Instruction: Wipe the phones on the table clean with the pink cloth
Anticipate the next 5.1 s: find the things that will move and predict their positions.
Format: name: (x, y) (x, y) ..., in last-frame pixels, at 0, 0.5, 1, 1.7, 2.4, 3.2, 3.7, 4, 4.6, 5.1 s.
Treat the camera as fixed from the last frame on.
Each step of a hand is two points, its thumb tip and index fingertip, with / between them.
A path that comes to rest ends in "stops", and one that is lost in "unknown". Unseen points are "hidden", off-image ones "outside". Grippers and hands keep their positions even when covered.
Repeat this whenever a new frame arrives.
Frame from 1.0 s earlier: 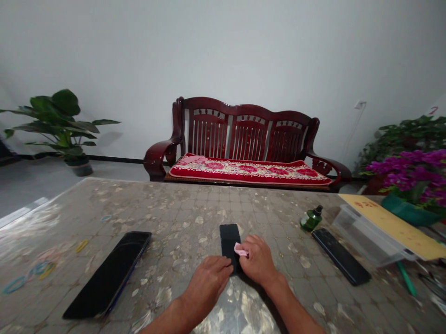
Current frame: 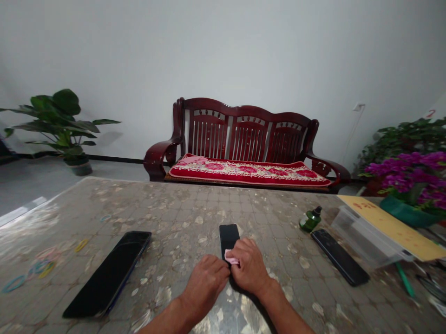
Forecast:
pink cloth: (231, 257) (228, 256) (228, 256) (228, 265) (236, 265) (236, 267) (238, 267) (244, 260) (239, 245) (239, 245)
left hand: (230, 273)/(229, 278) (228, 273)/(225, 282) (224, 268)/(226, 275) (213, 258)/(224, 255) (215, 261)/(228, 260) (214, 263)/(228, 260) stops
right hand: (237, 259)/(229, 261) (234, 258)/(226, 259) (231, 258)/(226, 260) (231, 268)/(225, 270) (241, 268)/(234, 271) (244, 272)/(233, 273) (246, 269)/(236, 272) (249, 262)/(241, 267) (242, 247)/(234, 248) (244, 250)/(236, 248)

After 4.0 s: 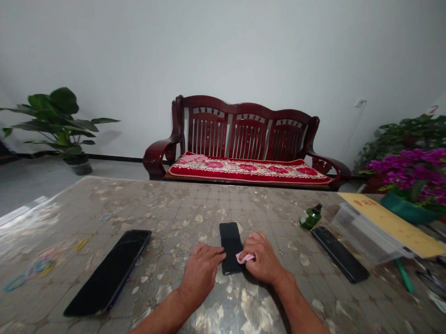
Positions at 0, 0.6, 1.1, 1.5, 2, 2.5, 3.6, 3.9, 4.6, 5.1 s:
pink cloth: (244, 258) (238, 243) (239, 243) (237, 241) (236, 240) (235, 241) (233, 251) (234, 246) (230, 253) (238, 244)
left hand: (213, 262)/(227, 258) (213, 262)/(227, 258) (212, 263)/(227, 258) (212, 263)/(227, 258) (212, 262)/(227, 258) (211, 263)/(227, 258) (211, 263)/(225, 258) (211, 263)/(225, 257) (210, 258)/(219, 260) (214, 260)/(222, 239)
right hand: (249, 260)/(240, 264) (241, 245)/(234, 246) (244, 248)/(235, 246) (241, 245)/(233, 242) (237, 244)/(233, 241) (236, 243)/(232, 242) (237, 253)/(230, 255) (239, 249)/(231, 249) (237, 256)/(228, 256) (243, 249)/(233, 245)

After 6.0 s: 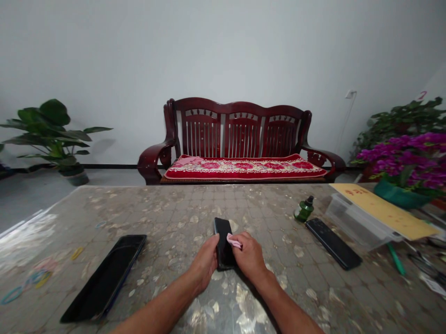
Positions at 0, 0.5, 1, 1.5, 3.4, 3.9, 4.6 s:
blue-backed smartphone: (224, 244) (223, 242) (215, 246) (205, 241) hidden (204, 242) (217, 242)
pink cloth: (233, 241) (229, 241) (225, 243) (220, 247) (221, 245) (218, 248) (244, 230)
left hand: (223, 235)/(227, 238) (220, 236)/(229, 236) (213, 229)/(225, 235) (201, 228)/(211, 224) unknown
right hand: (236, 244)/(227, 240) (234, 247)/(223, 242) (230, 249)/(222, 244) (228, 254)/(217, 247) (228, 252)/(216, 247) (224, 255)/(214, 250) (244, 233)/(240, 227)

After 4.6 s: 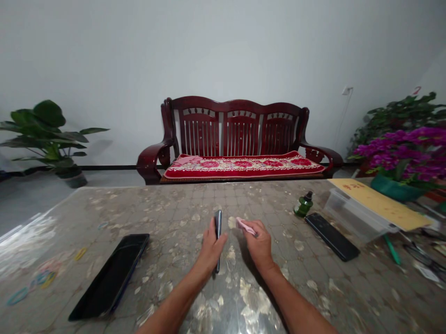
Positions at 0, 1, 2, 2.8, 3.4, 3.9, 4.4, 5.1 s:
blue-backed smartphone: (219, 238) (224, 241) (227, 249) (232, 245) stops
pink cloth: (245, 226) (237, 223) (243, 221) (233, 231) (231, 227) stops
left hand: (223, 233)/(217, 219) (229, 248)/(227, 227) (219, 276)/(229, 255) (226, 269)/(233, 256) (226, 270)/(234, 259) stops
right hand: (246, 229)/(241, 223) (235, 224)/(234, 221) (242, 223)/(241, 219) (235, 234)/(229, 231) (235, 230)/(228, 229) (237, 229)/(230, 226) stops

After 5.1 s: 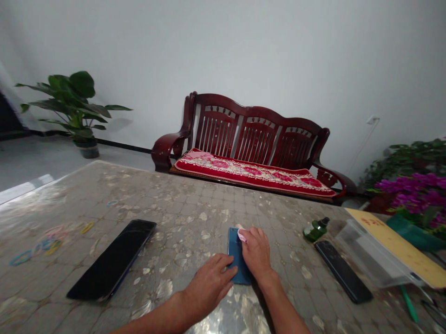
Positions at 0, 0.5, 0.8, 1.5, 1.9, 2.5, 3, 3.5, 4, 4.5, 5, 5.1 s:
pink cloth: (242, 235) (236, 233) (233, 232) (238, 230) (236, 234) (245, 235) (246, 237) (244, 239) (238, 241) (234, 242) (238, 247) (239, 249)
right hand: (246, 239)/(239, 234) (241, 235)/(232, 234) (237, 234)/(230, 235) (243, 233)/(235, 234) (239, 235)/(232, 236) (248, 238)/(241, 240) (248, 239)/(240, 240) (248, 242)/(240, 244) (243, 243)/(235, 245) (238, 245)/(230, 248) (243, 250)/(235, 252) (243, 251)/(235, 254)

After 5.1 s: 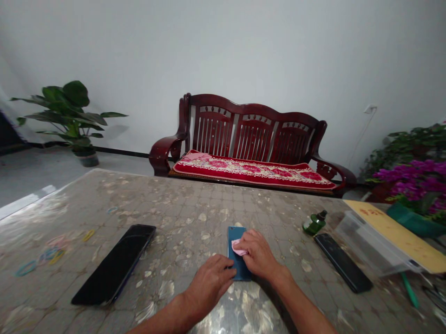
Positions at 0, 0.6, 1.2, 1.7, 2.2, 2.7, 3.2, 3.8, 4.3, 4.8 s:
pink cloth: (238, 247) (243, 248) (247, 250) (245, 254) (241, 248) (238, 252) (238, 257) (243, 244) (246, 254) (257, 242)
left hand: (230, 279)/(238, 277) (230, 279)/(237, 276) (229, 280)/(238, 276) (230, 280)/(237, 276) (230, 279)/(237, 276) (231, 278)/(238, 276) (234, 278)/(237, 280) (233, 278)/(237, 278) (232, 277)/(236, 282) (218, 246)/(239, 237)
right hand: (243, 249)/(235, 252) (247, 250)/(239, 255) (251, 252)/(243, 254) (249, 255)/(241, 259) (245, 250)/(237, 252) (243, 254)/(235, 258) (242, 258)/(234, 262) (247, 247)/(239, 248) (249, 258)/(241, 259) (254, 246)/(250, 241)

